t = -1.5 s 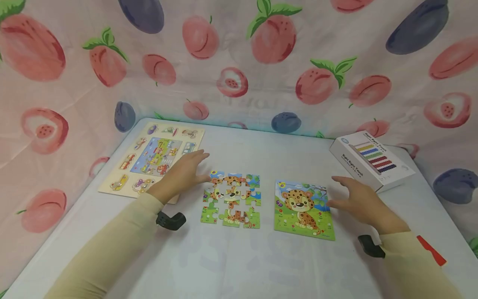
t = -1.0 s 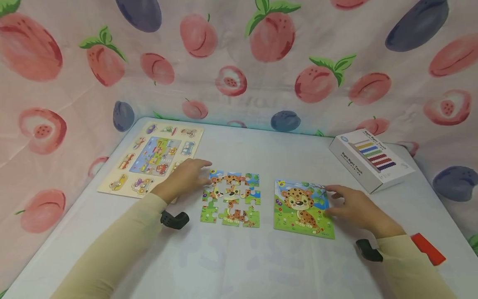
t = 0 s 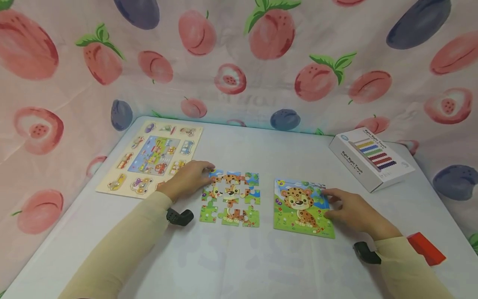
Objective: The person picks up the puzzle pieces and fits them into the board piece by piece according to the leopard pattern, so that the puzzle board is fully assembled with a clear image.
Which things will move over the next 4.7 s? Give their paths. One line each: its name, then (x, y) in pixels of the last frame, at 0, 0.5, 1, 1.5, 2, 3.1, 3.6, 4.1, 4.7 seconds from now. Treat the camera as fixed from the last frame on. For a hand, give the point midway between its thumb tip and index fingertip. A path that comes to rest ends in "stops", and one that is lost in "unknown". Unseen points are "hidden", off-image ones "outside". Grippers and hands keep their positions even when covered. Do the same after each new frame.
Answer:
jigsaw corner piece with sky and yellow sun: (216, 176) (216, 176) (216, 176) (216, 174) (219, 173) (254, 183) (267, 185) (275, 188) (278, 186)
left hand: (216, 174) (216, 174) (216, 175) (214, 175) (218, 174) (256, 185) (269, 188) (277, 190) (280, 189)

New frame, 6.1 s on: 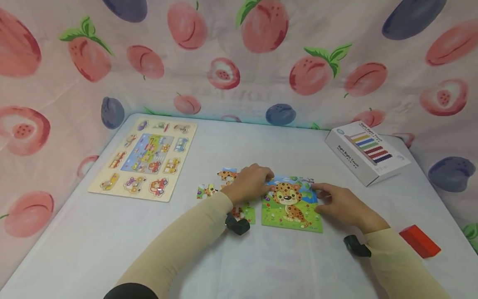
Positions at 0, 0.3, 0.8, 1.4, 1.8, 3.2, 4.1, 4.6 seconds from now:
jigsaw piece with leopard's spotted forehead: (228, 175) (228, 175) (228, 175) (228, 175) (228, 175) (230, 174) (232, 173) (239, 172)
left hand: (275, 183) (271, 180) (257, 176) (239, 173) (231, 171) (229, 172) (228, 171) (236, 171)

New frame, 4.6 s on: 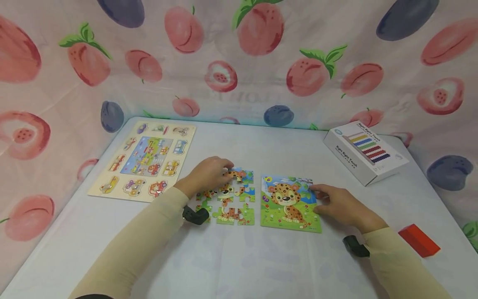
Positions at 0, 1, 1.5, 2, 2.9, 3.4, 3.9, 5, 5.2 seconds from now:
jigsaw piece with leopard's spotted forehead: (236, 174) (261, 181) (275, 184) (282, 184) (288, 184) (288, 184) (288, 184) (285, 183) (285, 183)
left hand: (234, 173) (263, 180) (274, 183) (281, 184) (285, 183) (286, 183) (287, 184) (276, 171) (268, 168)

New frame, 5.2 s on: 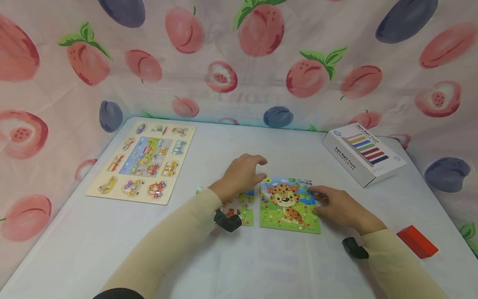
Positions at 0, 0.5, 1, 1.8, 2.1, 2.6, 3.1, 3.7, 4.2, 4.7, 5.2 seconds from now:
jigsaw corner piece with sky and green foliage: (245, 177) (245, 177) (246, 178) (246, 177) (245, 175) (250, 175) (257, 176) (269, 179) (281, 182) (290, 185) (299, 187)
left hand: (268, 169) (252, 170) (244, 175) (243, 175) (243, 173) (248, 172) (255, 173) (266, 176) (278, 180) (287, 183) (294, 185)

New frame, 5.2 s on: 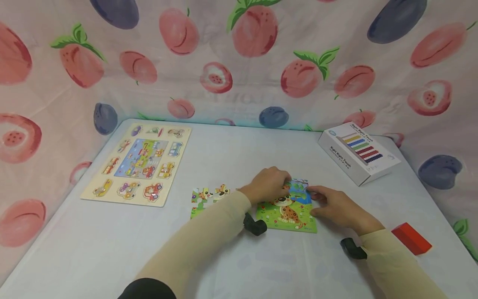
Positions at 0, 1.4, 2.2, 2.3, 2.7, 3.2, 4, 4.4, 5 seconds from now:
left hand: (290, 185) (297, 185) (296, 184) (296, 184) (297, 185) (297, 185) (270, 176) (254, 178) (231, 180)

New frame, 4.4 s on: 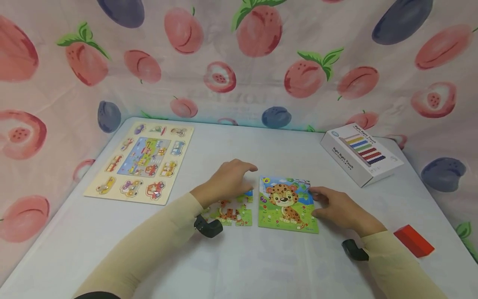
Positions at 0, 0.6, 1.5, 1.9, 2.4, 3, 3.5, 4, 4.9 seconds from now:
jigsaw edge piece with grass and flowers: (201, 194) (201, 194) (201, 194) (201, 194) (203, 194) (202, 193) (207, 192) (220, 193) (245, 198)
left hand: (256, 178) (233, 180) (206, 187) (201, 190) (200, 193) (200, 192) (206, 191) (218, 192) (239, 197)

